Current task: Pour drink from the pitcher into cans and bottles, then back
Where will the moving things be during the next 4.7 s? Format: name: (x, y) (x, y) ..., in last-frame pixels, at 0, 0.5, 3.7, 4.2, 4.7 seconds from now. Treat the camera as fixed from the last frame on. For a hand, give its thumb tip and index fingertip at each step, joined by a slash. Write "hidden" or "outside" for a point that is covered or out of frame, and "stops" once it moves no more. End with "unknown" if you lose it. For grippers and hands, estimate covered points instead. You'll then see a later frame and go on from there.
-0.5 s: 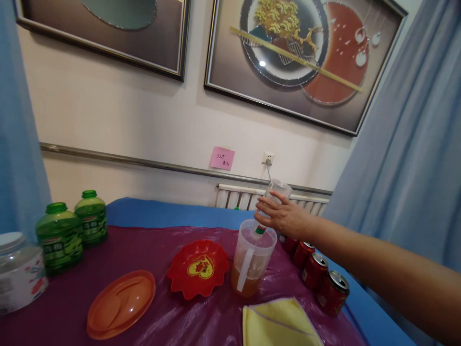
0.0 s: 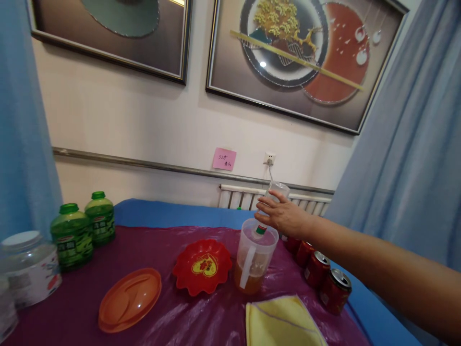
clear bottle with green neck band: (272, 207) (290, 236) hidden hidden hidden
red drink can: (335, 290) (335, 290) (335, 290) (338, 285) (327, 313)
right hand: (266, 218)/(257, 217) (285, 251)/(287, 226) (355, 343)/(354, 321) (331, 289)/(339, 270) (312, 313)/(326, 300)

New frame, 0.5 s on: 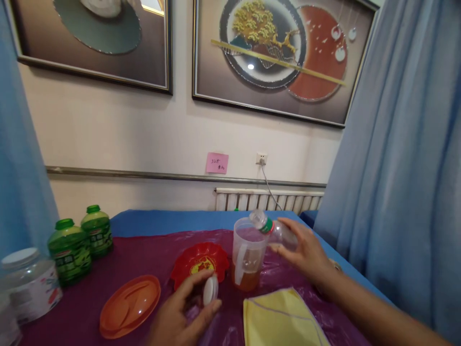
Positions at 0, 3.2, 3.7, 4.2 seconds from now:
red drink can: (330, 279) (330, 279) (332, 275) (317, 301)
right hand: (273, 246)/(275, 222) (346, 327)/(346, 307) (325, 279)/(333, 261) (302, 302)/(316, 290)

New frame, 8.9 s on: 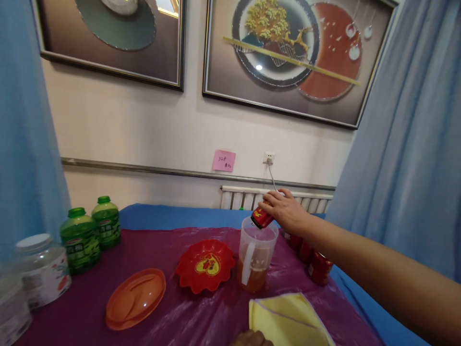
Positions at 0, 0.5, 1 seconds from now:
red drink can: (264, 214) (266, 220) (273, 211)
right hand: (269, 211)/(261, 208) (273, 216)/(261, 212) (268, 220)/(273, 206)

